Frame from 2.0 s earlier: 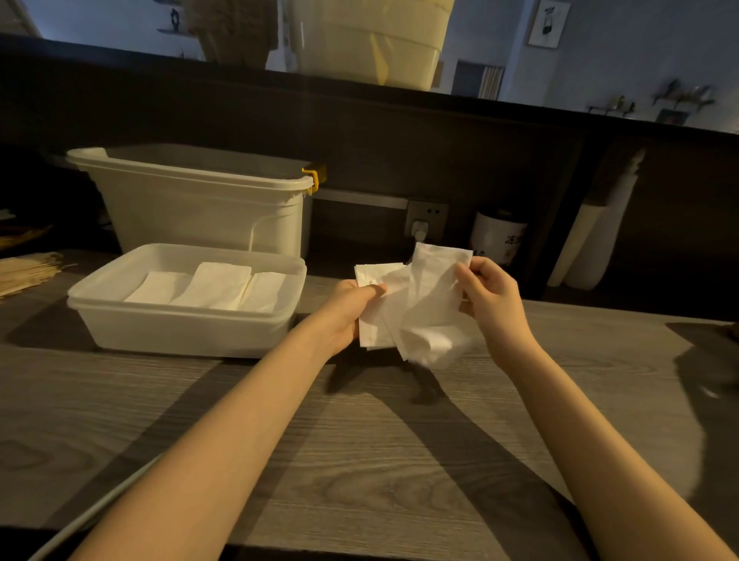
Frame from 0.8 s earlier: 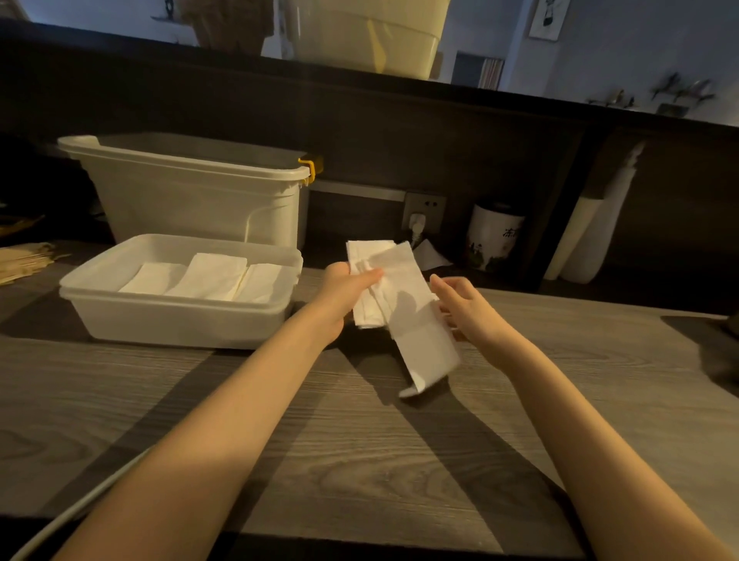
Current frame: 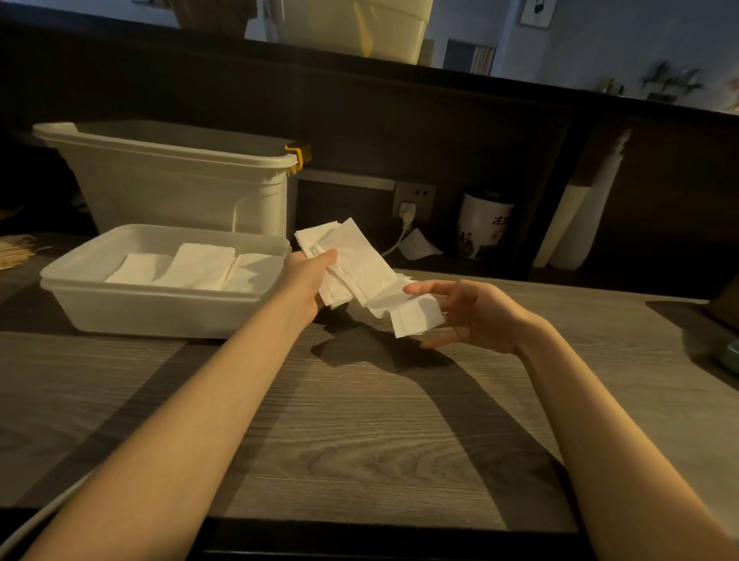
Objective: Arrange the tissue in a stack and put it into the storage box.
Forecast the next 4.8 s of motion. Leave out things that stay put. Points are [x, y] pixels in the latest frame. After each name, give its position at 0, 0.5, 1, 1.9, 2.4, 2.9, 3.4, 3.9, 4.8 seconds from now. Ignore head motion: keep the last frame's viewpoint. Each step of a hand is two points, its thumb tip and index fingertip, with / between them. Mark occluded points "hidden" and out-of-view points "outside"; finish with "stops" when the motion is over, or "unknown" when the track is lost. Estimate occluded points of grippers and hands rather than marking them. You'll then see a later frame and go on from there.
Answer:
stack of white tissues: [344, 264] [355, 270] [388, 295] [390, 287] [396, 297] [400, 285] [396, 290] [393, 292] [342, 275]
small bunch of white tissues: hidden hidden hidden hidden [354, 262] [354, 262] [354, 262] [354, 262] [384, 281]
left hand: [335, 250]/[325, 248] [348, 257]/[338, 256] [382, 278]/[378, 272] [382, 272]/[375, 263] [389, 281]/[385, 273] [367, 256]/[404, 267] [403, 276]/[388, 269] [394, 283]/[388, 273] [335, 262]/[328, 260]
right hand: [433, 299]/[403, 295] [413, 297]/[406, 293] [408, 268]/[408, 281] [423, 262]/[425, 266] [410, 274]/[419, 268] [406, 273]/[424, 252] [402, 278]/[423, 252] [418, 263]/[430, 243] [381, 297]/[382, 270]

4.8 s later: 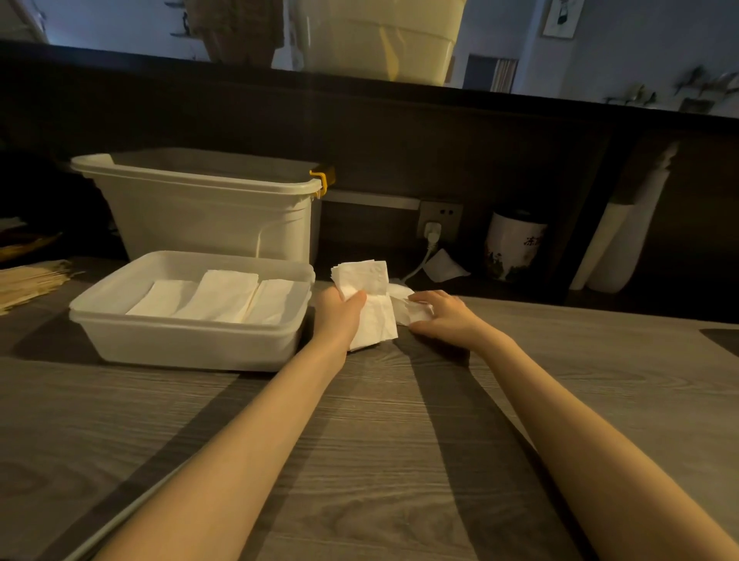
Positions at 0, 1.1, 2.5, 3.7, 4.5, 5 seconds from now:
stack of white tissues: [366, 303] [377, 304] [400, 303] [422, 322] [420, 321] [409, 317]
small bunch of white tissues: [409, 307] [458, 279] [484, 308] [475, 317] [466, 297] [459, 298]
left hand: [359, 289]/[352, 287] [362, 285]/[361, 293] [407, 295]/[391, 279] [397, 277]/[424, 290] [424, 314]/[414, 303] [405, 301]/[415, 295]
right hand: [407, 324]/[407, 295] [464, 286]/[452, 276] [496, 300]/[473, 289] [449, 298]/[454, 303] [447, 306]/[449, 298] [453, 290]/[480, 248]

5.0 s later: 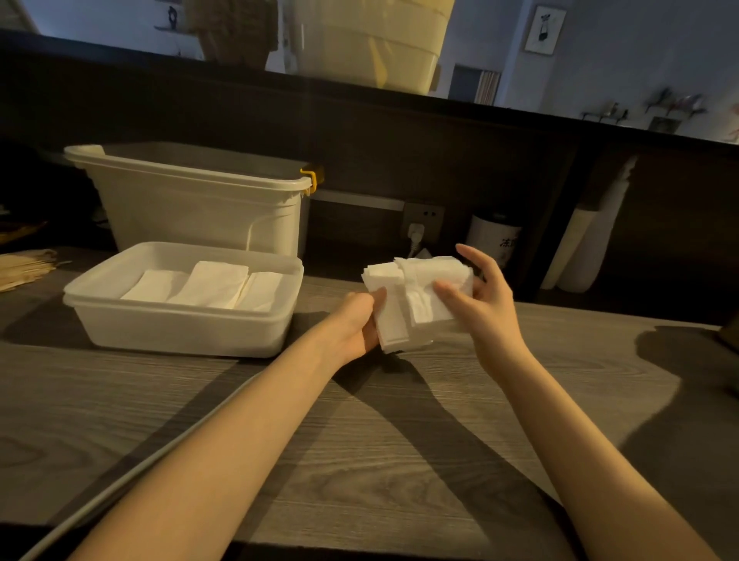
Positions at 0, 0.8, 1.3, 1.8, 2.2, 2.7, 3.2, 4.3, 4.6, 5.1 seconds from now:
stack of white tissues: [393, 308] [410, 308] [396, 313] [413, 313] [403, 307] [376, 288] [381, 264] [384, 300] [383, 316] [378, 313]
small bunch of white tissues: [439, 289] [423, 299] [450, 282] hidden hidden hidden hidden hidden hidden hidden
single white tissue: [425, 260] [425, 260] [425, 260] [425, 260] [425, 260] [425, 260] [425, 260] [428, 236] [402, 285] [391, 307]
left hand: [389, 293]/[399, 288] [389, 281]/[401, 288] [384, 290]/[389, 300] [407, 298]/[404, 294] [403, 291]/[391, 293] [375, 270]/[367, 264] [379, 250]/[372, 247] [373, 282]/[372, 284] [364, 280]/[381, 288] [388, 294]/[368, 290]
right hand: [434, 282]/[458, 244] [434, 285]/[439, 267] [465, 260]/[470, 241] [445, 279]/[454, 264] [413, 291]/[413, 271] [436, 281]/[434, 273] [428, 274]/[444, 275] [448, 231]/[457, 215] [420, 286]/[426, 266] [400, 311]/[408, 285]

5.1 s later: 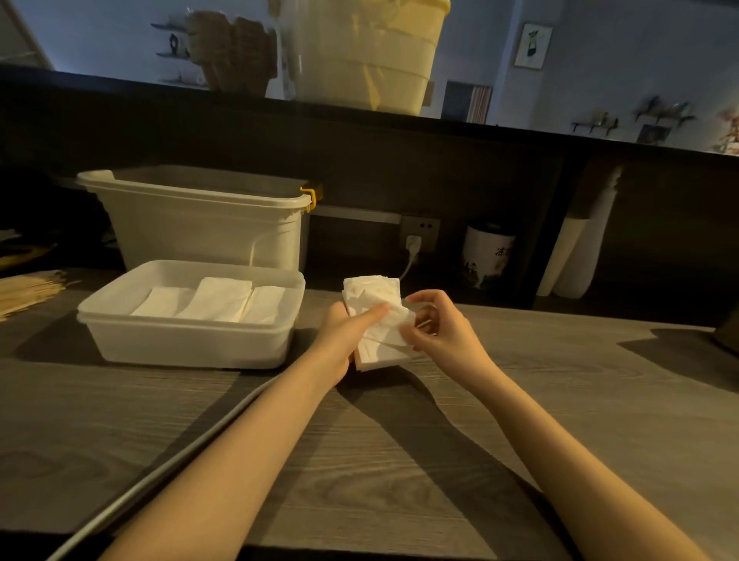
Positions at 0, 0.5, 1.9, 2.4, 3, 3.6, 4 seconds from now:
stack of white tissues: [378, 323] [386, 318] [382, 329] [397, 337] [389, 308] [395, 329] [406, 333]
single white tissue: [390, 317] [395, 325] [404, 348] [403, 331] hidden hidden hidden
left hand: [387, 305]/[368, 301] [396, 320]/[371, 283] [380, 313]/[376, 310] [367, 302]/[390, 310] [383, 296]/[380, 290] [399, 346]/[381, 304] [403, 342]/[393, 307]
right hand: [399, 320]/[406, 295] [413, 306]/[410, 313] [404, 322]/[419, 298] [403, 317]/[425, 273] [399, 323]/[417, 296] [392, 354]/[412, 297] [420, 310]/[447, 277]

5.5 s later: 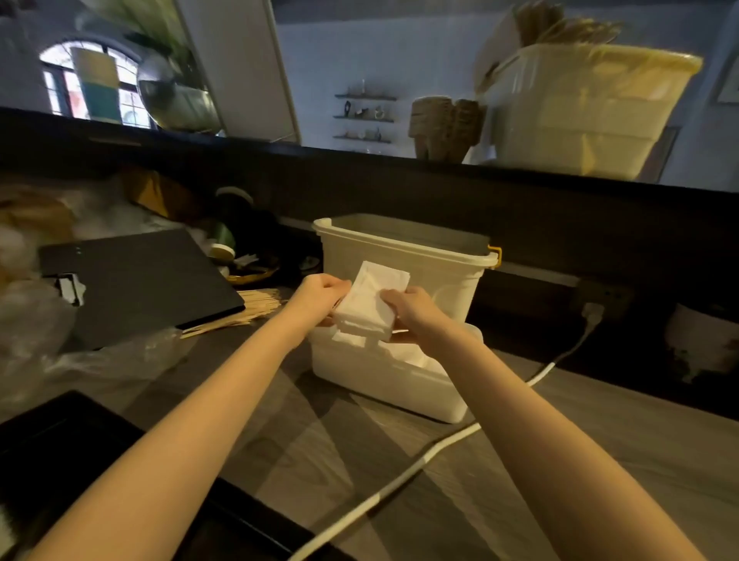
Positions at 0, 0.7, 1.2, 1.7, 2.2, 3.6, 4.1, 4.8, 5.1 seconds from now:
stack of white tissues: [371, 300] [351, 326] [350, 330] [350, 330] [361, 293] outside outside [345, 108] [351, 131]
translucent storage box: [393, 368] [393, 368] [393, 368] [392, 360] [417, 329] outside outside [356, 92] [356, 119]
left hand: [349, 279]/[352, 286] [320, 285]/[331, 293] [328, 291]/[335, 296] [326, 317]/[312, 312] [321, 279]/[312, 281] outside outside [334, 75]/[321, 90] [330, 98]/[312, 113]
right hand: [381, 293]/[380, 300] [376, 311]/[380, 317] [364, 319]/[368, 322] [463, 347]/[485, 337] [509, 315]/[521, 296] outside outside [375, 92]/[388, 99] [383, 117]/[386, 120]

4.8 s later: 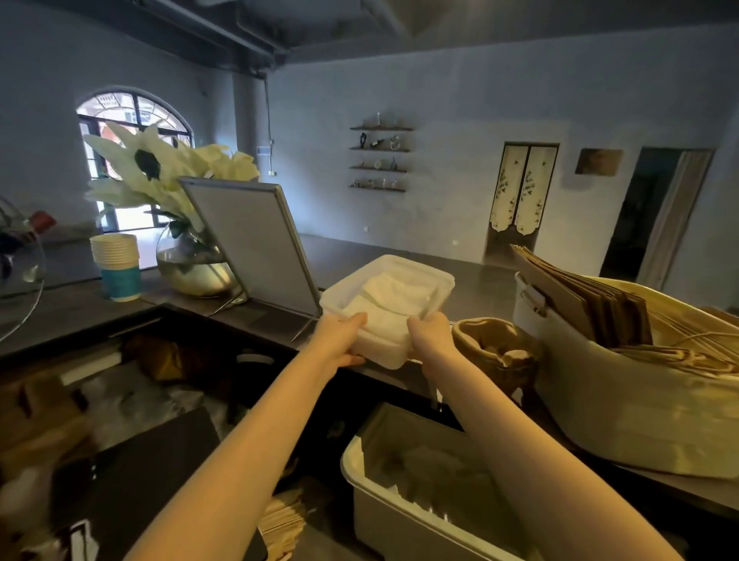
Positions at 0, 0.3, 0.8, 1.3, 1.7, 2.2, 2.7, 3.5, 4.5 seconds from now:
stack of white tissues: [376, 318] [382, 332] stops
translucent storage box: [388, 308] [387, 322] [393, 332] stops
stack of brown pulp cup holders: [497, 354] [497, 354] [497, 354] [497, 354] [482, 357] [473, 349] [475, 348] [535, 373] [535, 373]
yellowish bin of paper bags: [635, 372] [635, 372] [635, 372] [635, 372] [635, 372] [635, 372] [635, 372] [642, 375] [615, 374]
left hand: [365, 314]/[350, 312] [361, 326]/[340, 324] [365, 329]/[350, 327] [411, 331]/[407, 326] [420, 343]/[416, 337] [422, 343]/[420, 340] [432, 343]/[427, 332] [586, 355]/[560, 341] [538, 331]/[544, 333]
right hand: [411, 320]/[424, 310] [420, 333]/[421, 324] [399, 351]/[401, 340] [447, 324]/[450, 305] [494, 374]/[478, 351] [455, 356]/[461, 336] [460, 352]/[469, 331] outside outside

